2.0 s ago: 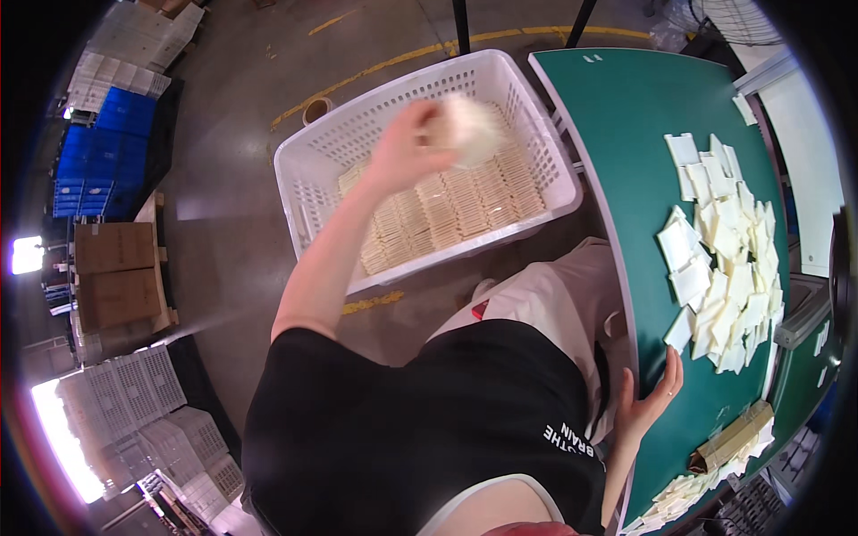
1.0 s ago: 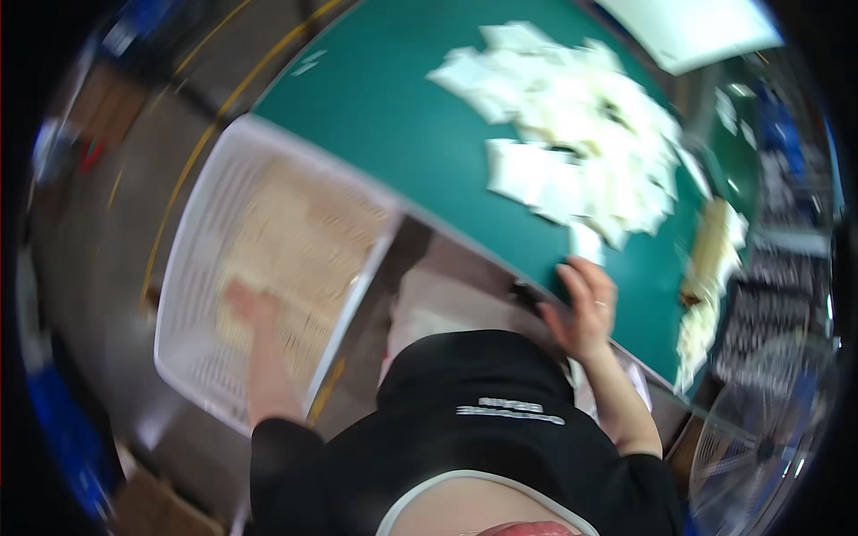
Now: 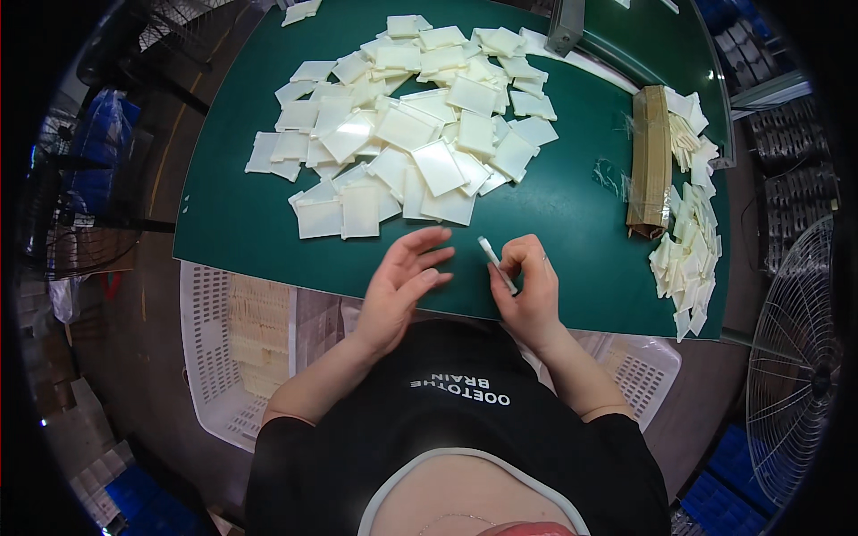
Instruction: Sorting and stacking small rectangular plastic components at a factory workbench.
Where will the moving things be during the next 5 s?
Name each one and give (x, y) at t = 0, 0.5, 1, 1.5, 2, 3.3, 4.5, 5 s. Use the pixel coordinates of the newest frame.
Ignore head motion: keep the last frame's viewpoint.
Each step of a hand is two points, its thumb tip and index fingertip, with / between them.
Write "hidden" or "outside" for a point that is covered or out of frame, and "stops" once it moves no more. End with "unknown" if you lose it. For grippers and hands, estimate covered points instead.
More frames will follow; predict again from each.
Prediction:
stack of cream plastic plates: hidden (417, 278) (441, 250) (455, 255) (459, 268) (423, 258) (418, 254) (430, 256)
left hand: (428, 269)/(438, 235) (422, 248)/(450, 239) (439, 239)/(434, 192) (449, 227)/(470, 208) (460, 242)/(486, 224) (418, 236)/(444, 220) (411, 240)/(432, 215) (429, 240)/(455, 223)
right hand: (483, 277)/(496, 263) (459, 181)/(447, 155) (476, 212)/(479, 159) (541, 186)/(543, 167) (476, 153)/(498, 129) (489, 219)/(480, 186) (479, 253)/(471, 215) (455, 288)/(434, 229)

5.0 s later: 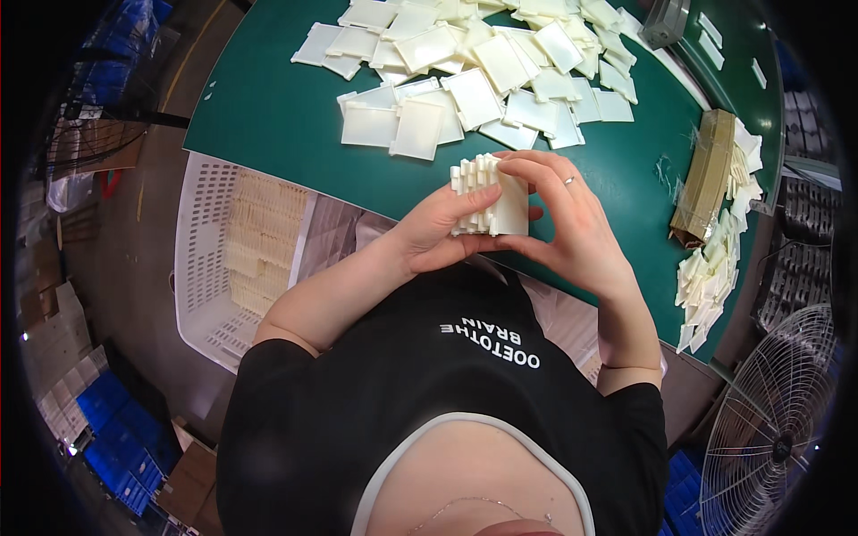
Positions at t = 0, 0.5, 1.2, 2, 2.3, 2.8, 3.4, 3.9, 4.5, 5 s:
stack of cream plastic plates: (489, 197) (477, 198) (485, 198) (467, 216) (447, 209) (486, 189) (573, 199) (542, 191) (523, 185) (266, 279)
cream plastic plate: (509, 133) (509, 133) (509, 133) (509, 133) (522, 178) hidden hidden hidden hidden hidden
left hand: (493, 180)/(518, 170) (482, 193)/(498, 156) (479, 186)/(504, 167) (460, 219)/(493, 167) (438, 200)/(464, 165) (519, 195)/(501, 146) (583, 189)/(557, 127) (545, 181)/(533, 124) (499, 214)/(494, 163) (277, 287)/(254, 282)
right hand: (507, 238)/(508, 170) (543, 147)/(552, 106) (512, 160)/(484, 114) (522, 157)/(533, 129) (531, 201)/(537, 162) (540, 209)/(537, 158) (568, 217)/(586, 162) (525, 209)/(557, 156) (532, 206)/(589, 141) (468, 216)/(473, 175)

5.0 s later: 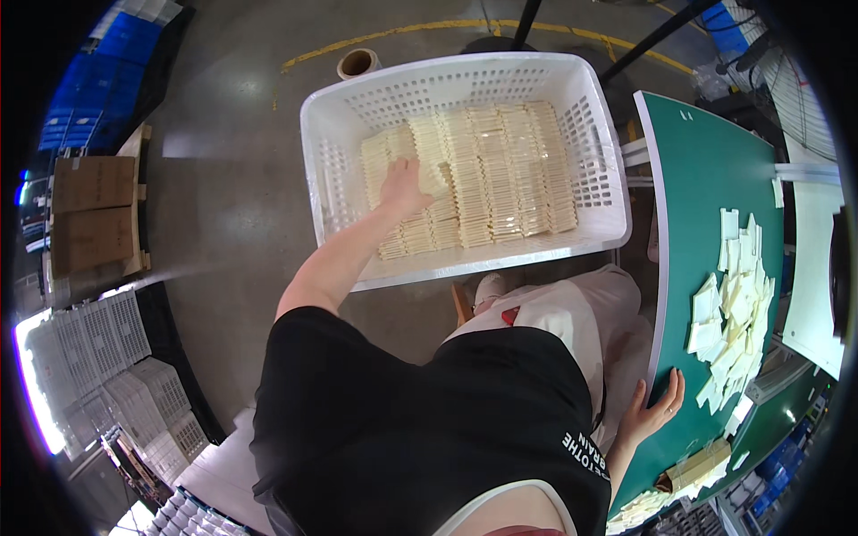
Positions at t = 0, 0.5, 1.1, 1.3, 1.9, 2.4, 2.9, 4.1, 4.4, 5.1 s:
stack of cream plastic plates: hidden hidden hidden hidden hidden hidden (685, 395) (670, 407) stops
left hand: (428, 197)/(417, 165) (432, 201)/(427, 168) (434, 180)/(427, 148) (436, 178)/(430, 139) (681, 292)/(702, 292) (689, 427)/(708, 406) (701, 387)/(696, 396) (696, 383)/(685, 405) (690, 402)/(673, 416) (699, 387)/(680, 411)
right hand: (646, 379)/(677, 371) (649, 379)/(676, 371) (630, 374)/(665, 366) (653, 384)/(683, 377) (726, 404)/(731, 415) (706, 414)/(703, 410) (716, 403)/(725, 409) (677, 431)/(688, 426) (680, 437)/(686, 431) (692, 421)/(709, 412)

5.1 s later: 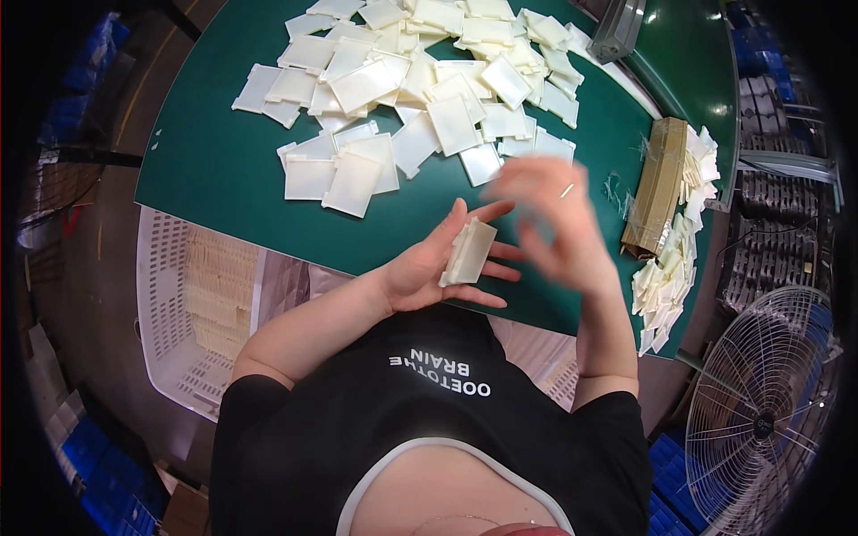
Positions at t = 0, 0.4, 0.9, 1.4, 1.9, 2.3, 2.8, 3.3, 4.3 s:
stack of cream plastic plates: (468, 253) (459, 239) (419, 250) (397, 249) (329, 284) (338, 283) (314, 260) (282, 259) (309, 248)
left hand: (456, 196)/(509, 217) (451, 191)/(497, 207) (424, 227)/(451, 214) (388, 214)/(434, 202) (319, 271)/(346, 235) (320, 273)/(357, 233) (290, 251)/(320, 208) (280, 275)/(289, 208) (284, 241)/(316, 200)
right hand: (521, 219)/(515, 190) (549, 230)/(562, 185) (463, 150)/(477, 121) (484, 171)/(475, 140) (368, 212)/(357, 166) (392, 212)/(376, 164) (344, 222)/(327, 174) (313, 268)/(305, 250) (376, 193)/(372, 166)

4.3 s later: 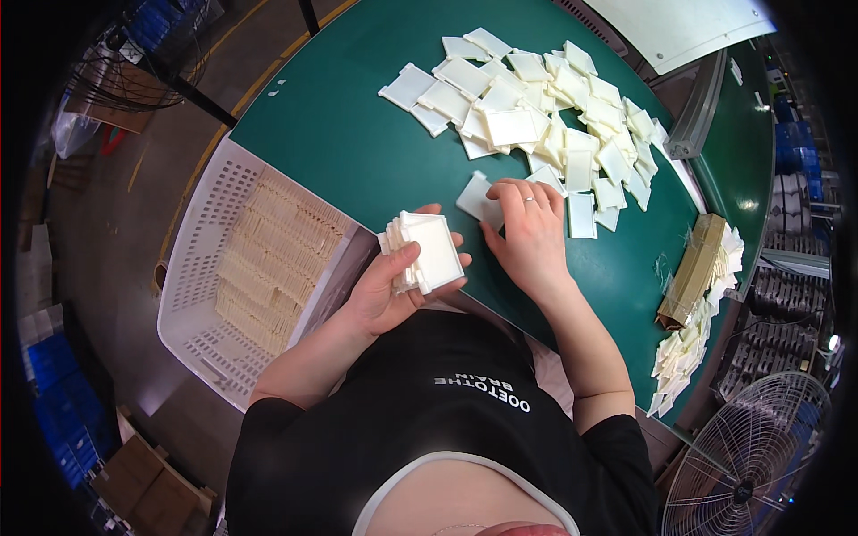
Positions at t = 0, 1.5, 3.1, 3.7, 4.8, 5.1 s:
stack of cream plastic plates: (424, 252) (528, 302) (559, 266) (277, 317) hidden hidden
left hand: (410, 239)/(435, 211) (544, 297)/(549, 248) (521, 278)/(541, 231) (282, 327)/(258, 314) (304, 306)/(265, 282) (276, 261)/(246, 237)
right hand: (488, 222)/(498, 199) (533, 314)/(528, 257) (523, 280)/(575, 217) (400, 245)/(371, 205) (403, 238)/(373, 203) (380, 251)/(361, 218)

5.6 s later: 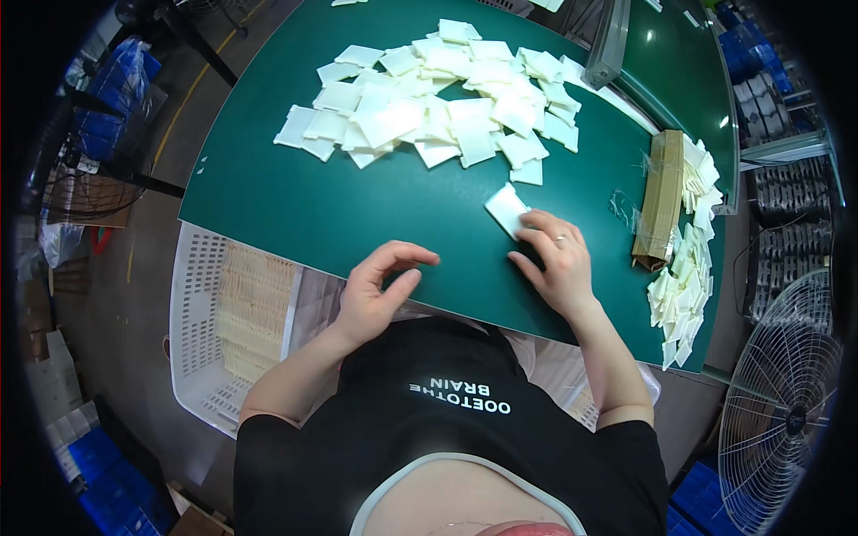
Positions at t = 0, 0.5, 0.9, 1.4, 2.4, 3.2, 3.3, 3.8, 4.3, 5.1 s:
stack of cream plastic plates: hidden (466, 283) (449, 255) (460, 248) (441, 235) (459, 250) (454, 244) (430, 229) (432, 224) (416, 213)
cream plastic plate: hidden hidden hidden hidden hidden hidden hidden hidden (469, 132) (456, 151)
left hand: (411, 275)/(426, 258) (459, 228)/(503, 253) (451, 222)/(480, 218) (441, 212)/(480, 207) (421, 199)/(461, 191) (441, 226)/(472, 213) (437, 227)/(466, 207) (404, 195)/(454, 187) (409, 195)/(449, 186) (392, 189)/(425, 172)
right hand: (514, 254)/(525, 231) (520, 225)/(517, 193) (547, 170)/(555, 161) (527, 208)/(538, 168) (480, 159)/(470, 131) (495, 155)/(487, 123) (488, 145)/(481, 119) (488, 184)/(462, 174) (498, 131)/(488, 117) (469, 139)/(457, 120)

